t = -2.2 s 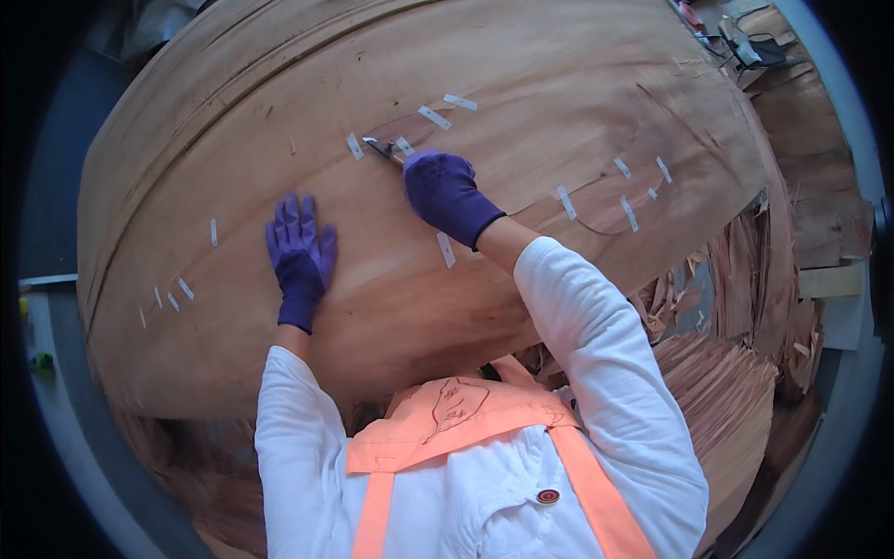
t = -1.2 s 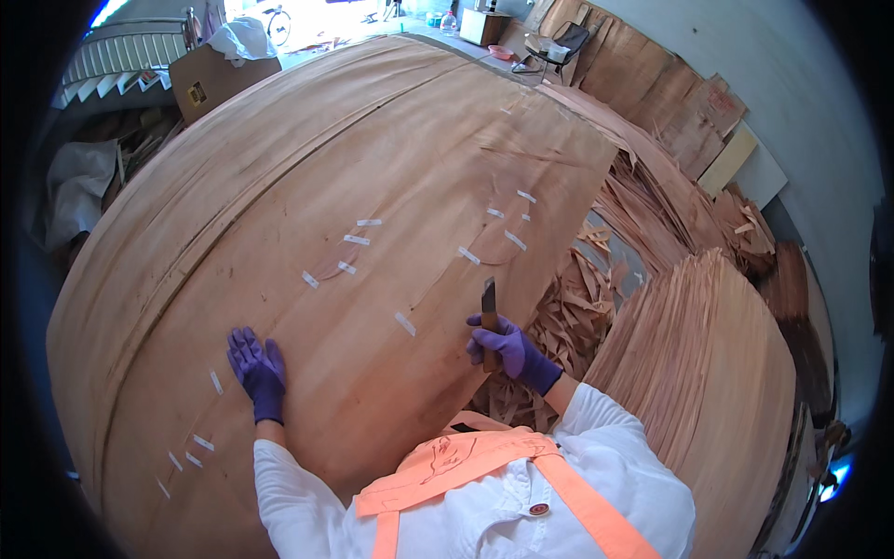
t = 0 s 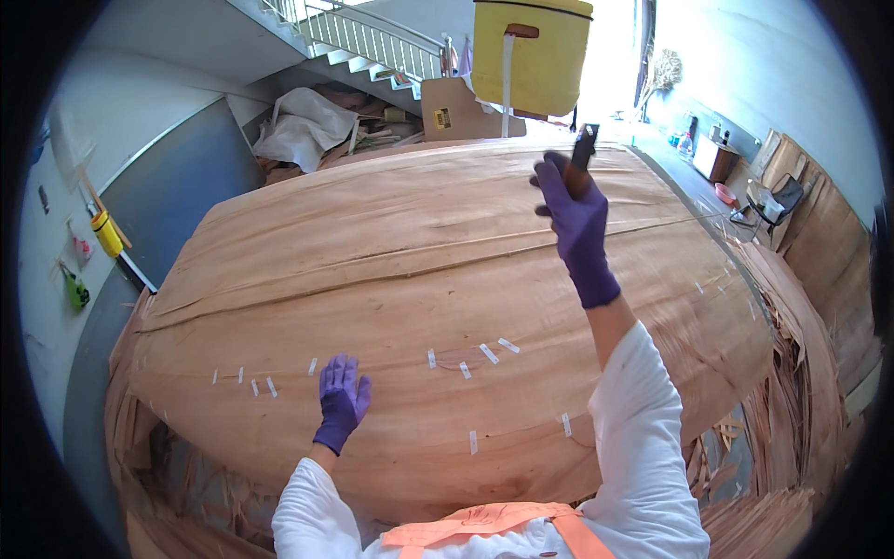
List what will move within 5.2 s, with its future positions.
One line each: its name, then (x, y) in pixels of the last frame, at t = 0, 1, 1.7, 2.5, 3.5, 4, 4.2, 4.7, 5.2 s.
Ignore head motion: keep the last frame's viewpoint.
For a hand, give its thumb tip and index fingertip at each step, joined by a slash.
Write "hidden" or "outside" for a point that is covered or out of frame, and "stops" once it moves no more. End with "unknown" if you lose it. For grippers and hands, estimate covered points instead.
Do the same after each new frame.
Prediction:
wooden-handled knife: (578, 165) (638, 189) (687, 208) (725, 289) (698, 275) (750, 283) (753, 293) (737, 304) (726, 312)
white paper tape strip: (506, 98) (566, 156) (649, 196) (714, 280) (696, 282) (742, 285) (744, 295) (731, 306) hidden
left hand: (365, 380)/(352, 361) (569, 135)/(567, 137) (487, 132)/(489, 122) (691, 287)/(689, 269) (688, 289)/(692, 281) (686, 275)/(690, 270) (664, 272)/(667, 264) (666, 333)/(663, 305) (666, 335)/(662, 306)
right hand: (544, 167)/(545, 159) (607, 189)/(593, 190) (674, 216)/(666, 214) (717, 289)/(715, 292) (697, 284)/(696, 288) (744, 287)/(741, 284) (745, 297)/(744, 296) (733, 308)/(732, 309) (722, 315)/(727, 320)

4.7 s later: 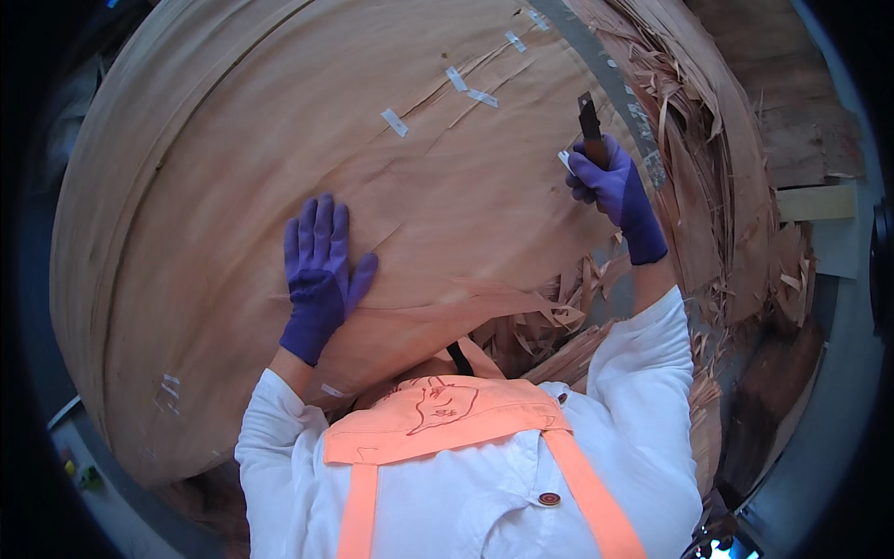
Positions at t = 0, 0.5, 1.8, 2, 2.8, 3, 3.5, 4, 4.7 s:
wooden-handled knife: (594, 144) (569, 144) (552, 265) (461, 288) (321, 268) (219, 270) (202, 278) (148, 352) (132, 417)
large veneer sheet with taped patches: (237, 210) (237, 210) (137, 335) (121, 334) (128, 303) (113, 350) (122, 375) (112, 407) (118, 446)
left hand: (369, 255)/(343, 204) (375, 253)/(348, 202) (156, 339)/(139, 337) (160, 335)/(142, 334) unknown
right hand: (577, 156)/(580, 151) (555, 156)/(574, 159) (530, 257)/(529, 258) (439, 292)/(444, 282) (307, 280)/(308, 263) (219, 280)/(210, 258) (206, 291)/(196, 267) (151, 356)/(144, 343) (136, 422)/(134, 417)

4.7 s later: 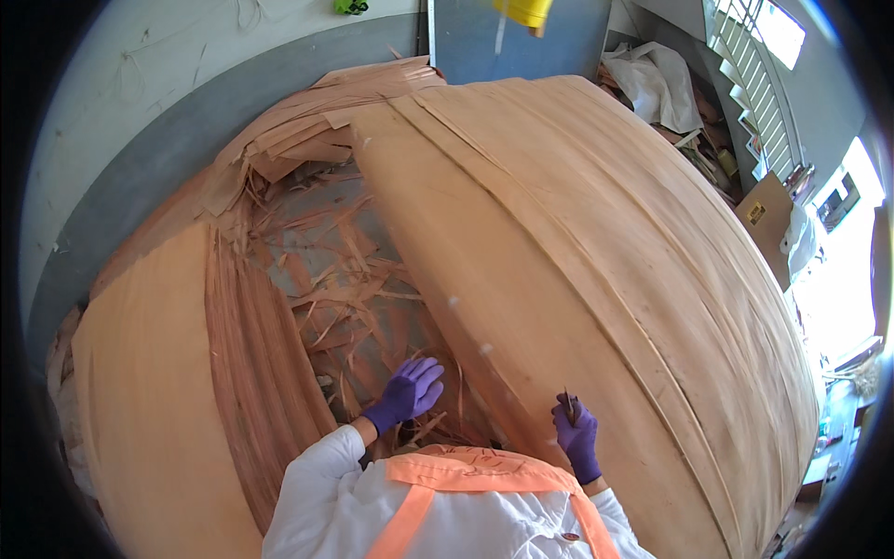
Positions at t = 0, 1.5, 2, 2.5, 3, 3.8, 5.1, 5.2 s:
wooden-handled knife: (570, 409) (578, 209) (486, 239) (518, 231) (491, 128) (459, 44) (450, 177) (453, 174)
long white paper tape strip: (500, 31) (500, 31) (500, 31) (500, 31) (500, 31) (457, 49) (439, 169) (439, 167)
left hand: (440, 386)/(442, 369) (410, 191)/(413, 170) (404, 165)/(408, 143) (417, 131)/(423, 115) (495, 46)/(506, 48) (462, 52)/(474, 58) (464, 165)/(485, 149) (465, 166)/(485, 151)
right hand: (559, 410)/(561, 401) (572, 210)/(581, 206) (484, 240)/(500, 233) (510, 227)/(523, 224) (488, 120)/(494, 113) (457, 40)/(460, 42) (450, 169)/(456, 174) (453, 166)/(459, 170)

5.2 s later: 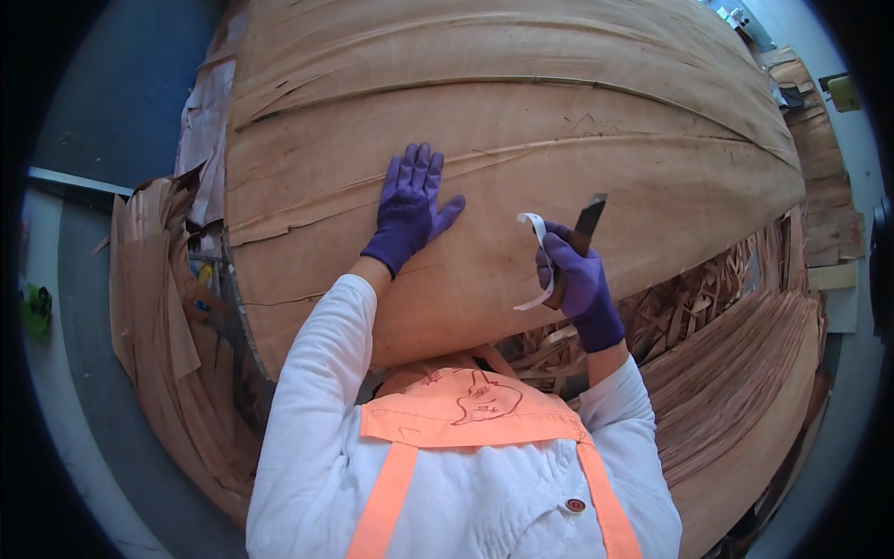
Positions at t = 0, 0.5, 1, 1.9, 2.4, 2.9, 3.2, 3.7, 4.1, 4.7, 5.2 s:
wooden-handled knife: (577, 245) (507, 174) (506, 180) (598, 192) (513, 234) (386, 178) (376, 175) (382, 192) (402, 229) (392, 279) (377, 360)
long white paper tape strip: (546, 261) (480, 190) (485, 210) (567, 203) (487, 251) (378, 211) (377, 216) (382, 231) (380, 231) (361, 275) (342, 348)
left hand: (459, 200)/(437, 152) (461, 197)/(445, 155) (460, 200)/(466, 166) (467, 195)/(475, 173) (356, 222)/(326, 174) (359, 229)/(332, 183) (359, 224)/(341, 181) (364, 230)/(361, 186) (357, 228)/(375, 207) (338, 224)/(355, 194) (298, 328)/(275, 270)
right hand: (551, 237)/(541, 227) (484, 179)/(477, 179) (483, 194)/(479, 194) (575, 196)/(567, 192) (484, 242)/(481, 239) (363, 187)/(365, 190) (357, 191)/(358, 198) (361, 211)/(361, 216) (379, 242)/(384, 247) (368, 284)/(367, 280) (354, 358)/(353, 348)

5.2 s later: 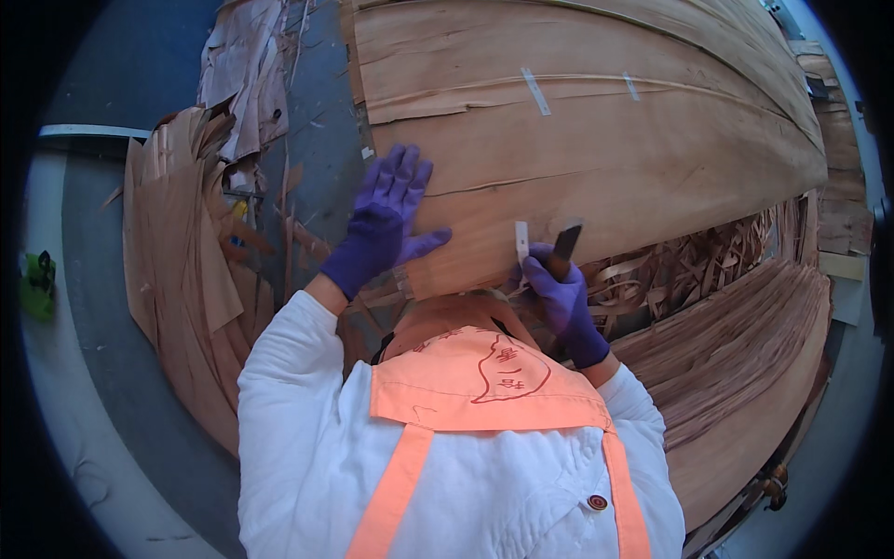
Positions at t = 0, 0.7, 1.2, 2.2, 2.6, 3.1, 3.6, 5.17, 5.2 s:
wooden-handled knife: (559, 261) (494, 221) (465, 194) (499, 208) (612, 192) (584, 150) (592, 169) (715, 9) (710, 19)
long white paper tape strip: (522, 249) (449, 208) (425, 201) (480, 222) (591, 190) (579, 177) (570, 167) (581, 176) (581, 176)
left hand: (445, 232)/(426, 159) (425, 215)/(424, 168) (409, 204)/(411, 162) (404, 217)/(432, 200) (544, 196)/(547, 145) (542, 196)/(544, 152) (544, 197)/(542, 154) outside outside
right hand: (532, 260)/(523, 252) (465, 220)/(460, 210) (439, 207)/(447, 198) (486, 226)/(495, 218) (588, 196)/(592, 192) (571, 160)/(581, 162) (577, 176)/(602, 183) outside outside

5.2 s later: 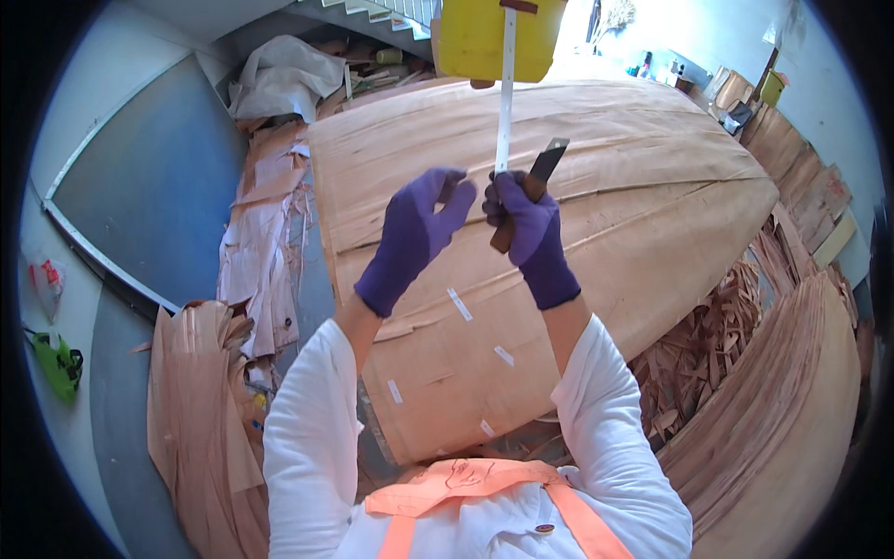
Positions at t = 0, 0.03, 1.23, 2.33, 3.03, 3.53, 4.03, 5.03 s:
wooden-handled knife: (531, 190) (527, 203) (428, 348) (407, 342) (567, 261) (506, 145) (527, 225) (410, 306)
white paper tape strip: (501, 154) (499, 166) (399, 346) (378, 346) stops
white paper tape strip: hidden hidden hidden (573, 193) (573, 193) (474, 115) (491, 182) (361, 286)
left hand: (466, 186)/(461, 181) (478, 190)/(473, 187) (388, 351)/(379, 321) (376, 354)/(381, 332) (373, 363)/(390, 348) (360, 297)/(363, 278) (448, 209)/(454, 193) (371, 307)/(369, 277)
right hand: (501, 180)/(497, 179) (503, 194)/(498, 193) (408, 352)/(411, 342) (394, 353)/(401, 351) (536, 250)/(553, 242) (480, 137)/(493, 132) (499, 207)/(501, 206) (390, 304)/(393, 300)

